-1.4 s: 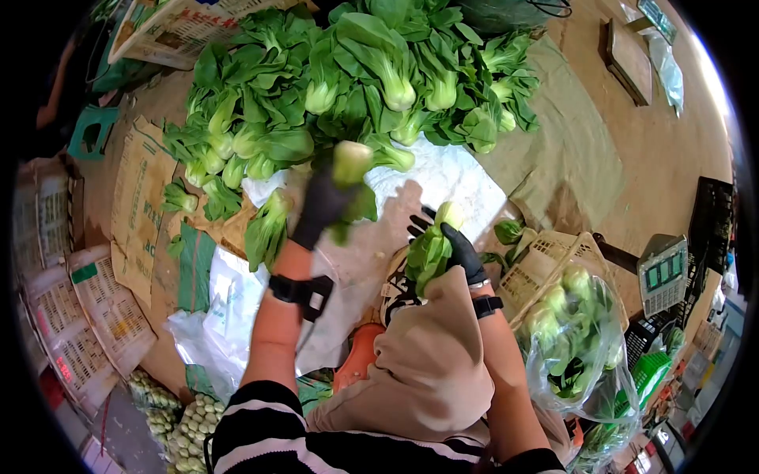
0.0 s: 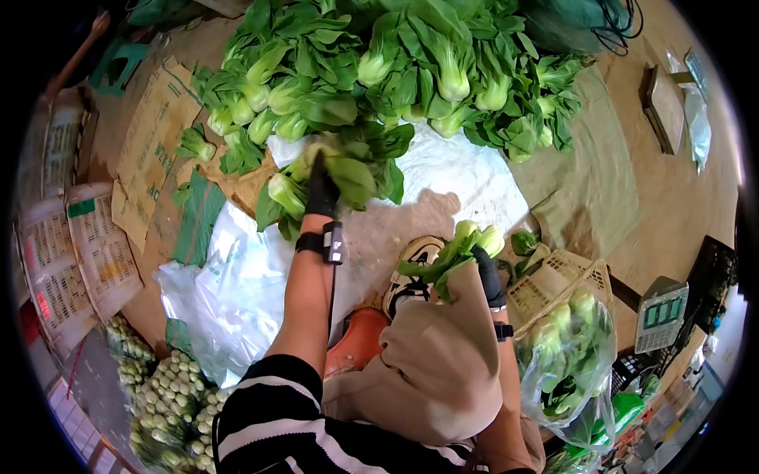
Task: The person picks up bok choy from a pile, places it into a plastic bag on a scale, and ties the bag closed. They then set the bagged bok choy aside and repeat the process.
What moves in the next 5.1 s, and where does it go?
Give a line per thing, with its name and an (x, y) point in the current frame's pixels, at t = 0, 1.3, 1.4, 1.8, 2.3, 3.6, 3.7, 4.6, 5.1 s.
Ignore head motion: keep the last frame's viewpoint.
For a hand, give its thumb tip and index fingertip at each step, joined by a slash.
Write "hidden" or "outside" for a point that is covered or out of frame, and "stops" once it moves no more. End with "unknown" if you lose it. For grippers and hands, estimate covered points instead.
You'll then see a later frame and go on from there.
clear plastic bag of bok choy: (567, 353) (567, 353) (567, 353) (567, 353) (567, 353) (565, 364) (563, 358) (568, 362) (574, 376)
bunch of bok choy: (460, 252) (460, 174) (469, 178) (569, 284) hidden (592, 450) (594, 465) (601, 448) (597, 456)
left hand: (325, 155)/(338, 152) (439, 167)/(418, 134) (437, 173)/(421, 142) (413, 190)/(424, 156) outside (590, 359)/(610, 350) (587, 350)/(612, 341) (628, 319)/(628, 306) (598, 359)/(600, 356)
right hand: (477, 246)/(466, 240) (444, 180)/(456, 170) (446, 190)/(457, 176) (532, 338)/(615, 271) outside (560, 397)/(564, 388) (557, 408)/(572, 402) (573, 378)/(593, 373) (577, 382)/(593, 377)

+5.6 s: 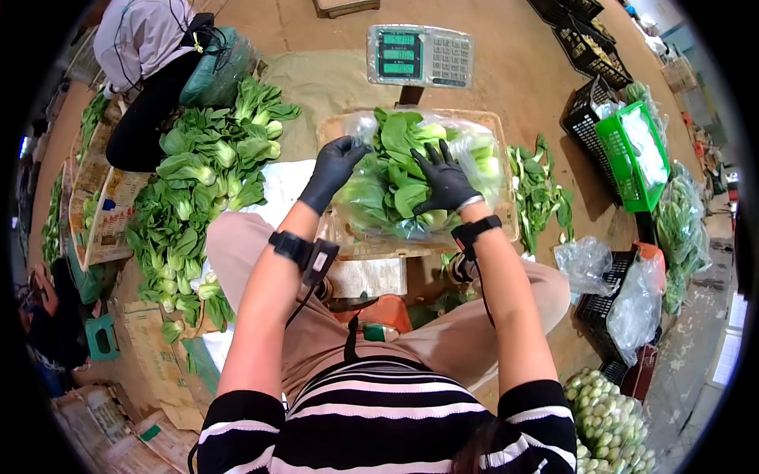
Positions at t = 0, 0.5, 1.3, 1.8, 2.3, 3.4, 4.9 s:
clear plastic bag of bok choy: (420, 173) (409, 174) (420, 175) (403, 163) (419, 165) stops
bunch of bok choy: hidden hidden hidden (180, 307) (222, 287) (252, 227) (148, 175)
left hand: (365, 148)/(365, 147) (307, 140)/(326, 130) (350, 111)/(376, 123) (345, 140)/(360, 153) (205, 279)/(205, 292) (244, 224)/(243, 236) (148, 225)/(156, 182)
right hand: (421, 204)/(417, 148) (413, 197)/(410, 153) (385, 145)/(390, 115) (396, 165)/(390, 148) (402, 191)/(401, 182) (246, 207)/(243, 193) (177, 193)/(179, 95)

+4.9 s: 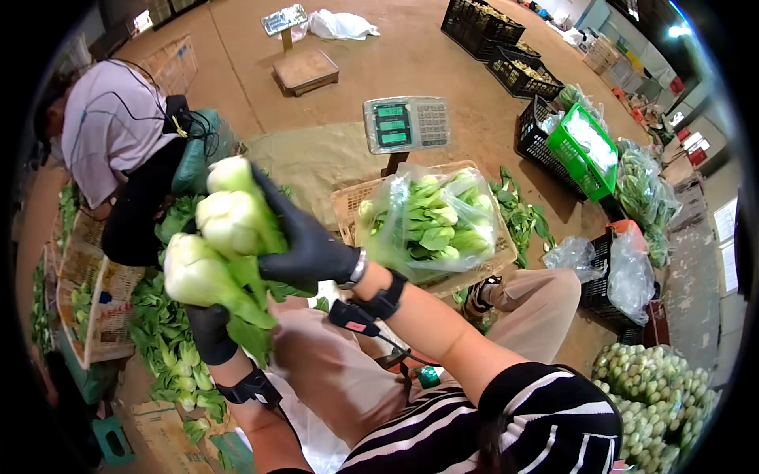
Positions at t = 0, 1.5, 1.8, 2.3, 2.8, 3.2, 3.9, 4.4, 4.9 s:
clear plastic bag of bok choy: (433, 222) (433, 222) (424, 219) (441, 228) (441, 228) (429, 225) (417, 223) (429, 219) (429, 219)
bunch of bok choy: (225, 246) (404, 238) (402, 234) (403, 228) (403, 228) (403, 228) (403, 228) hidden hidden
large bok choy head: hidden hidden hidden hidden hidden hidden (401, 197) (343, 221) (252, 323)
left hand: (218, 304)/(206, 261) (400, 238)/(404, 245) (421, 247)/(416, 251) (302, 230)/(300, 221) (354, 185)/(321, 181) (358, 180)/(369, 181) (350, 182)/(366, 180) (299, 220)/(313, 187) (246, 373)/(248, 369)
right hand: (266, 263)/(264, 161) (403, 243)/(378, 213) (411, 242)/(381, 210) (437, 238)/(431, 205) (445, 260)/(442, 236) (424, 261)/(416, 245) (404, 181)/(402, 171) (366, 234)/(363, 215) (420, 289)/(409, 280)

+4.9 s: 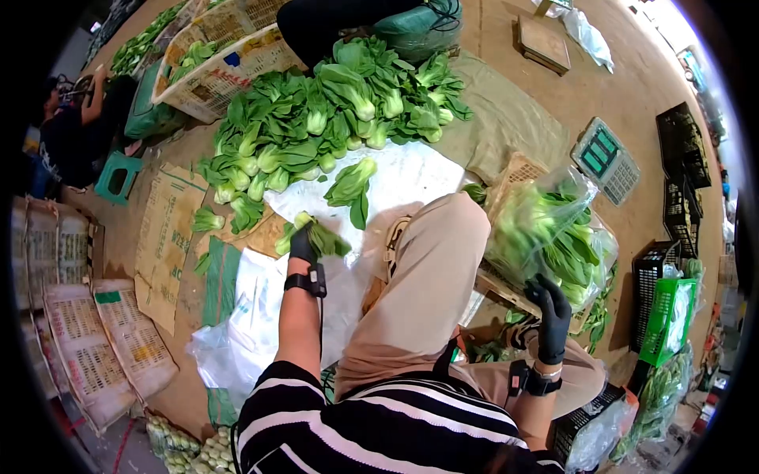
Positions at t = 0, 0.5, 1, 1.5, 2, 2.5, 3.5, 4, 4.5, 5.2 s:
left hand: (308, 216)/(311, 215) (482, 163)/(480, 133) (582, 199)/(575, 201) (580, 182)/(583, 180) (582, 186)/(585, 197) (581, 190)/(580, 226) (656, 211)/(648, 219) (594, 229)/(605, 230) (588, 198)/(608, 185) (605, 272)/(600, 260)
right hand: (544, 287)/(541, 273) (557, 281)/(559, 270) (551, 221)/(559, 200) (534, 228)/(544, 213) (541, 235)/(553, 206) (592, 255)/(607, 250) (659, 277)/(663, 260) (625, 276)/(642, 253) (653, 280)/(653, 266) (604, 266)/(632, 238)

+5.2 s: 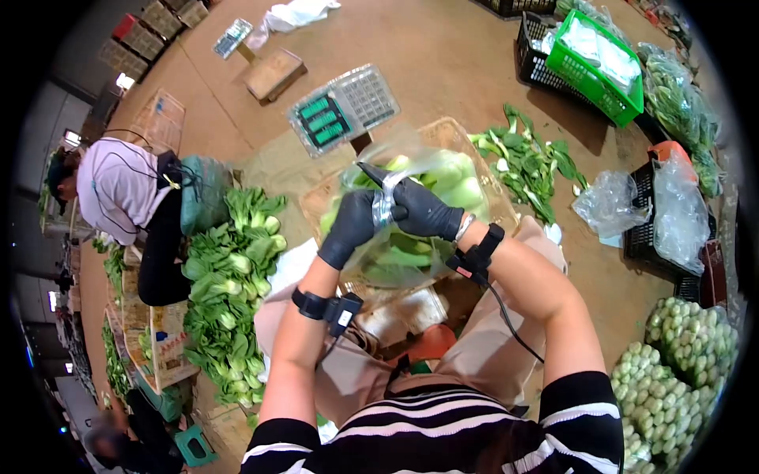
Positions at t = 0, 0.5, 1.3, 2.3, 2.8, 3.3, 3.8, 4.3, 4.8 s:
clear plastic bag of bok choy: (406, 213) (409, 209) (417, 203) (428, 221) (422, 221) (405, 226) (420, 221) (416, 237) (417, 237)
left hand: (400, 210)/(387, 207) (375, 214)/(375, 206) (354, 166)/(356, 159) (364, 162)/(369, 190) (387, 163)/(389, 184) (347, 172)/(371, 177) (367, 169)/(377, 186) (406, 215)/(406, 212) (392, 214)/(384, 208)
right hand: (392, 209)/(367, 162) (383, 207)/(385, 204) (409, 233)/(418, 227) (393, 271)/(403, 259) (398, 275)/(404, 266) (419, 197)/(409, 197) (417, 234)/(414, 231) (409, 220)/(391, 199) (403, 220)/(397, 193)

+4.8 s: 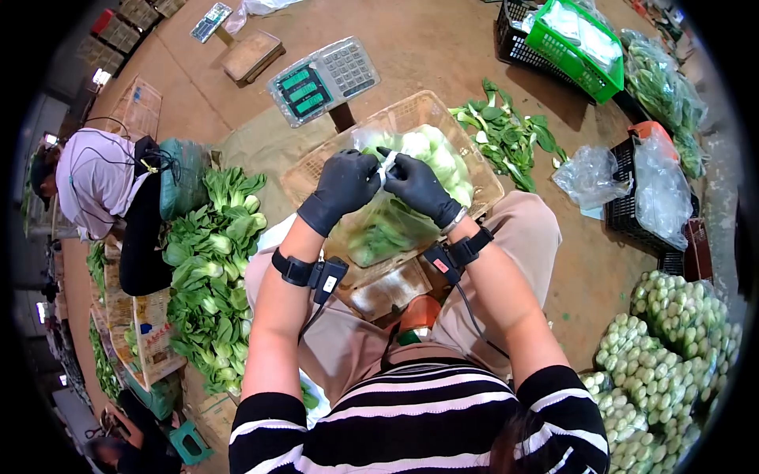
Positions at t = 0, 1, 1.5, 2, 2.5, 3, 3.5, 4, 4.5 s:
clear plastic bag of bok choy: (401, 196) (408, 190) (412, 194) (414, 196) (403, 186) (412, 151) (695, 175) (674, 383) hidden
left hand: (375, 173)/(367, 168) (370, 145)/(372, 137) (379, 172)/(381, 170) (387, 186)/(386, 173) (391, 182)/(388, 190) (395, 122)/(376, 138) unknown
right hand: (387, 178)/(379, 152) (398, 225)/(401, 225) (404, 183)/(398, 199) (411, 200)/(402, 188) (457, 170)/(456, 166) (465, 284)/(458, 295) (511, 294)/(464, 274) (629, 461)/(626, 431) unknown

